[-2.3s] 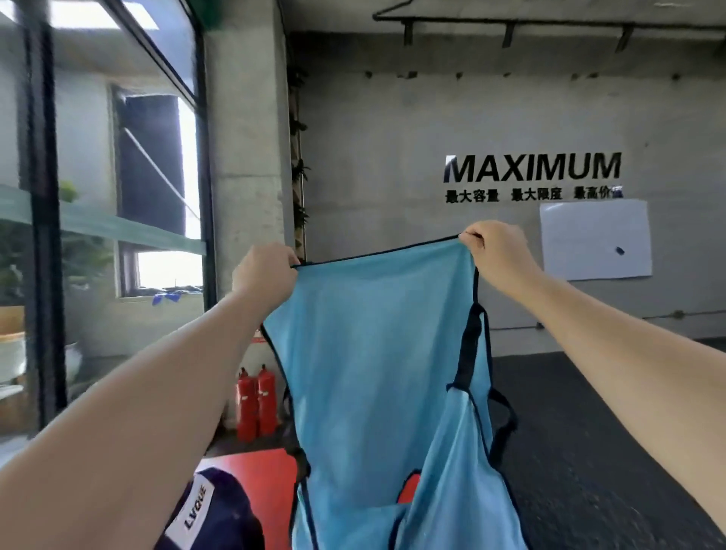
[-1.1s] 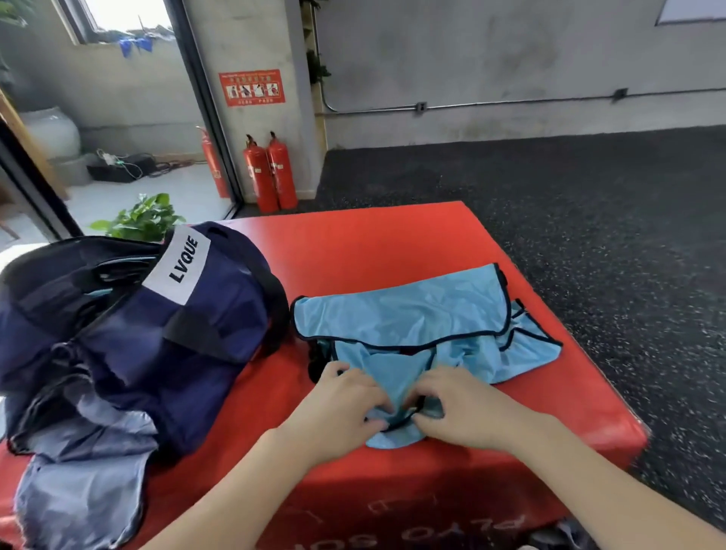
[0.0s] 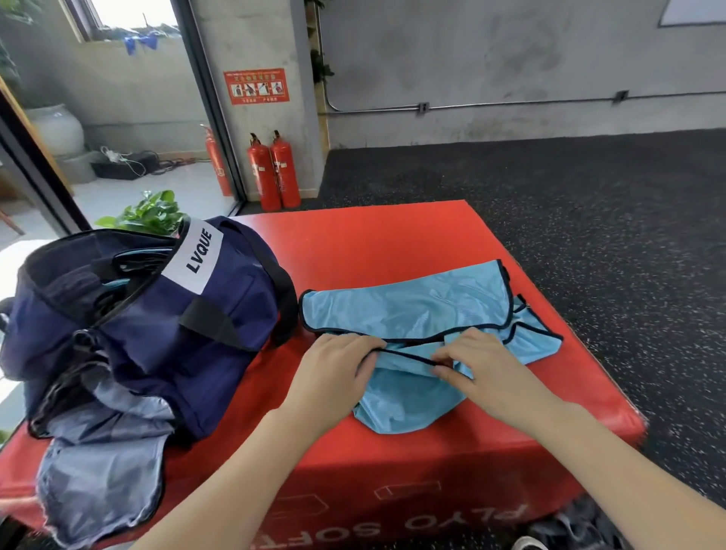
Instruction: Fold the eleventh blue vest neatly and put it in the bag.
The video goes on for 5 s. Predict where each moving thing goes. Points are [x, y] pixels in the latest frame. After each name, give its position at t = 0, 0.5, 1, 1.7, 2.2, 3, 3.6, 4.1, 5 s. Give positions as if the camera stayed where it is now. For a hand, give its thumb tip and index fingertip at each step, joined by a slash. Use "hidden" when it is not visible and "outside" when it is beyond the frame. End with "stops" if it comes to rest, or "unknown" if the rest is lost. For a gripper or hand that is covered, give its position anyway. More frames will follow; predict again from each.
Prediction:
light blue vest with black trim: [417, 338] [417, 347] [416, 354] [412, 350] [413, 354] [419, 360] [423, 360] [428, 361] [436, 370]
left hand: [373, 353]/[381, 346] [312, 318]/[328, 312] [285, 342]/[298, 341] [302, 413]/[316, 404] [301, 375]/[310, 364] [355, 367]/[359, 366] [373, 342]/[367, 330] [359, 315]/[364, 317] [313, 430]/[332, 435]
right hand: [433, 376]/[432, 368] [471, 355]/[466, 351] [520, 360]/[514, 355] [521, 396]/[500, 380] [535, 356]/[532, 356] [479, 356]/[468, 351] [465, 345]/[454, 334] [473, 338]/[468, 329] [579, 407]/[560, 406]

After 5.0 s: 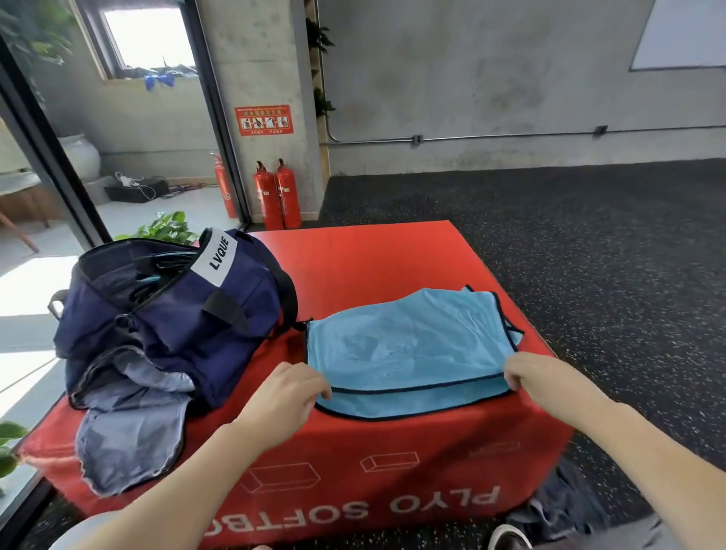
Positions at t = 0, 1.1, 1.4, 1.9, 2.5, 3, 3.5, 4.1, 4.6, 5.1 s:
light blue vest with black trim: [411, 352] [411, 358] [413, 358] [413, 359] [412, 348] [429, 258] [430, 114] [405, 232] [393, 278] [385, 95]
left hand: [308, 398]/[324, 403] [337, 437]/[333, 422] [337, 429]/[335, 425] [349, 427]/[342, 428] [304, 379]/[321, 369] [262, 90]/[271, 116] outside [239, 83]/[236, 65] [313, 193]/[307, 193] [283, 9]/[282, 15]
right hand: [531, 384]/[513, 382] [475, 426]/[463, 395] [473, 424]/[473, 415] [467, 419]/[465, 414] [510, 398]/[515, 393] [626, 100]/[616, 96] outside [561, 61]/[577, 45] [474, 190]/[476, 186] [495, 4]/[504, 7]

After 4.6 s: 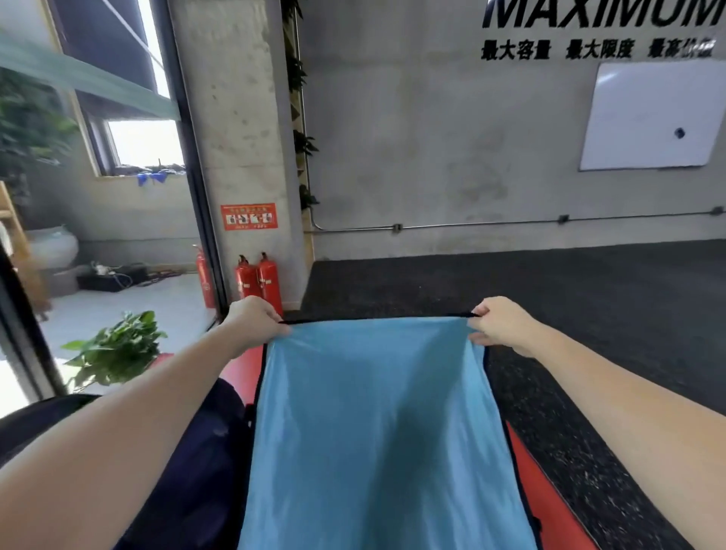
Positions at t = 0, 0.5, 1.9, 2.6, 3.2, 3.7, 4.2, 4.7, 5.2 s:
light blue vest with black trim: [383, 442] [368, 242] outside outside outside outside outside outside outside
left hand: [286, 334]/[280, 335] [257, 162]/[256, 167] outside [286, 476]/[289, 461] [279, 453]/[292, 440] [275, 485]/[287, 467] [315, 540]/[313, 508] [307, 517]/[311, 515] [292, 481]/[296, 473]
right hand: [470, 327]/[471, 323] [478, 162]/[487, 164] [566, 530]/[566, 536] [351, 464]/[353, 465] [330, 443]/[312, 444] [342, 468]/[334, 455] [467, 508]/[460, 495] [505, 481]/[504, 486] [479, 468]/[478, 463]

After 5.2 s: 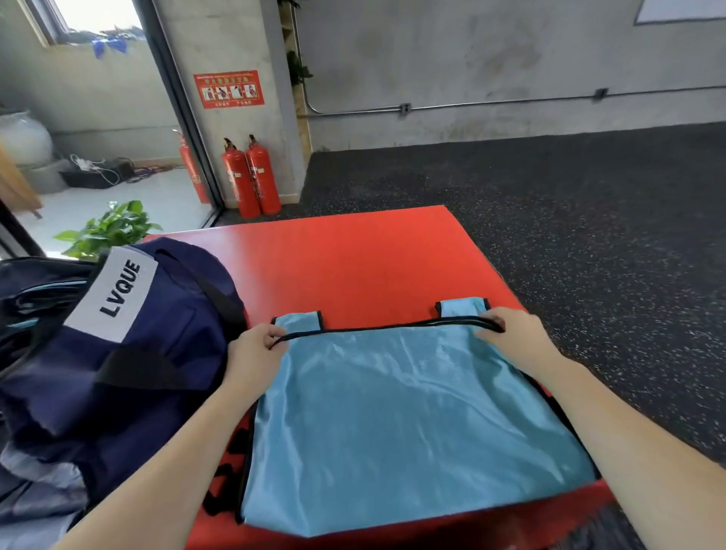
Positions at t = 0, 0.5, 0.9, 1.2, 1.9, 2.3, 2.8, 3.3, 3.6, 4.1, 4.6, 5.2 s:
light blue vest with black trim: [408, 420] [406, 397] [404, 404] [404, 394] [395, 396] [394, 391] [398, 397] [396, 393] [400, 398] [403, 408] [419, 354] [410, 328]
left hand: [283, 342]/[287, 334] [275, 312]/[272, 320] [279, 338]/[274, 326] [278, 332]/[279, 318] [269, 403]/[271, 367] [251, 403]/[249, 366] [374, 461]/[356, 413] [279, 427]/[246, 395] [316, 450]/[307, 428] [328, 504]/[290, 464] [338, 372]/[313, 348] [352, 338]/[340, 314]
right hand: [477, 330]/[477, 326] [486, 292]/[485, 298] [486, 308]/[483, 309] [479, 308]/[480, 306] [409, 407]/[413, 365] [410, 407]/[414, 362] [409, 409]/[416, 362] [452, 404]/[466, 358] [465, 419]/[475, 370] [540, 484]/[526, 461] [523, 446]/[522, 435] [456, 421]/[460, 411]

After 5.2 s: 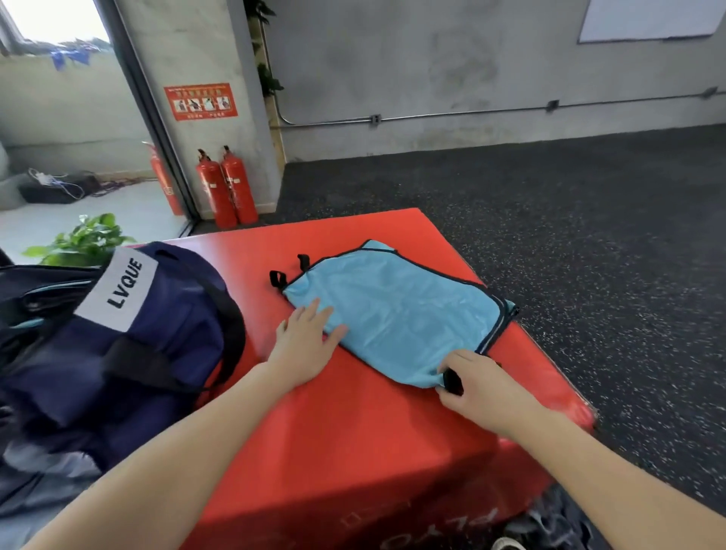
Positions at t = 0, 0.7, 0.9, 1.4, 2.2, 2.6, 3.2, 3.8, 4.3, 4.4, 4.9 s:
light blue vest with black trim: [395, 314] [363, 370] [362, 369] [362, 384] [389, 426] [383, 415] [376, 417] [385, 412] [376, 409] [368, 403] [368, 383]
left hand: [342, 327]/[330, 307] [318, 484]/[309, 445] [317, 493]/[308, 450] [306, 492]/[305, 478] [292, 370]/[294, 365] [301, 362]/[287, 348] [317, 368]/[296, 340] [308, 345]/[312, 343] [331, 335]/[322, 343] [356, 337]/[340, 347] [405, 346]/[395, 324]
right hand: [439, 391]/[442, 382] [399, 452]/[400, 416] [455, 460]/[452, 412] [463, 451]/[467, 450] [442, 346]/[447, 354] [421, 343]/[424, 338] [355, 366]/[352, 355] [389, 341]/[393, 344] [415, 355]/[418, 355] [414, 367]/[423, 365] [420, 404]/[438, 396]

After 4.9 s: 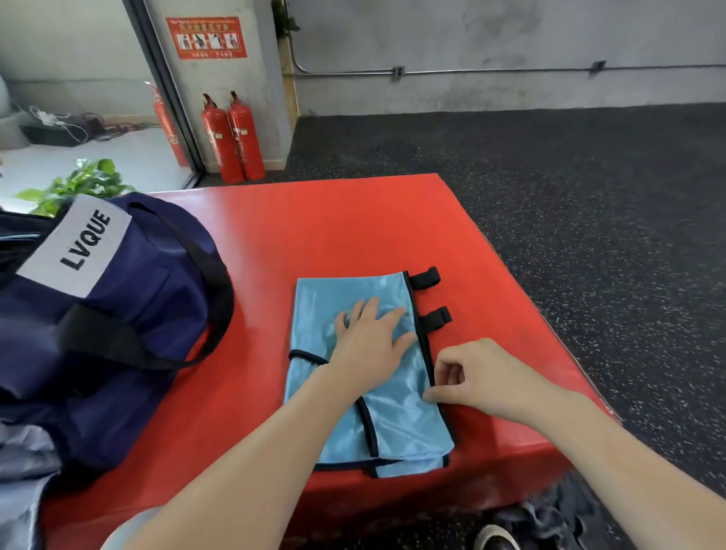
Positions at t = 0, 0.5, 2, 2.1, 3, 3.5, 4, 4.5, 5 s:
light blue vest with black trim: [365, 369] [359, 373] [367, 378] [368, 376] [364, 377] [361, 374] [349, 342] [349, 333] [363, 388]
left hand: [411, 331]/[401, 304] [347, 441]/[343, 415] [300, 347]/[300, 355] [306, 360]/[293, 341] [287, 387]/[302, 351] [302, 358]/[318, 354] [321, 388]/[329, 382] [327, 376]/[324, 377] [330, 354]/[333, 354]
right hand: [423, 399]/[444, 391] [408, 509]/[398, 447] [376, 310]/[374, 318] [374, 310]/[373, 317] [371, 315]/[376, 316] [360, 387]/[398, 405] [355, 408]/[361, 388] [355, 399]/[363, 380] [396, 352]/[392, 349]

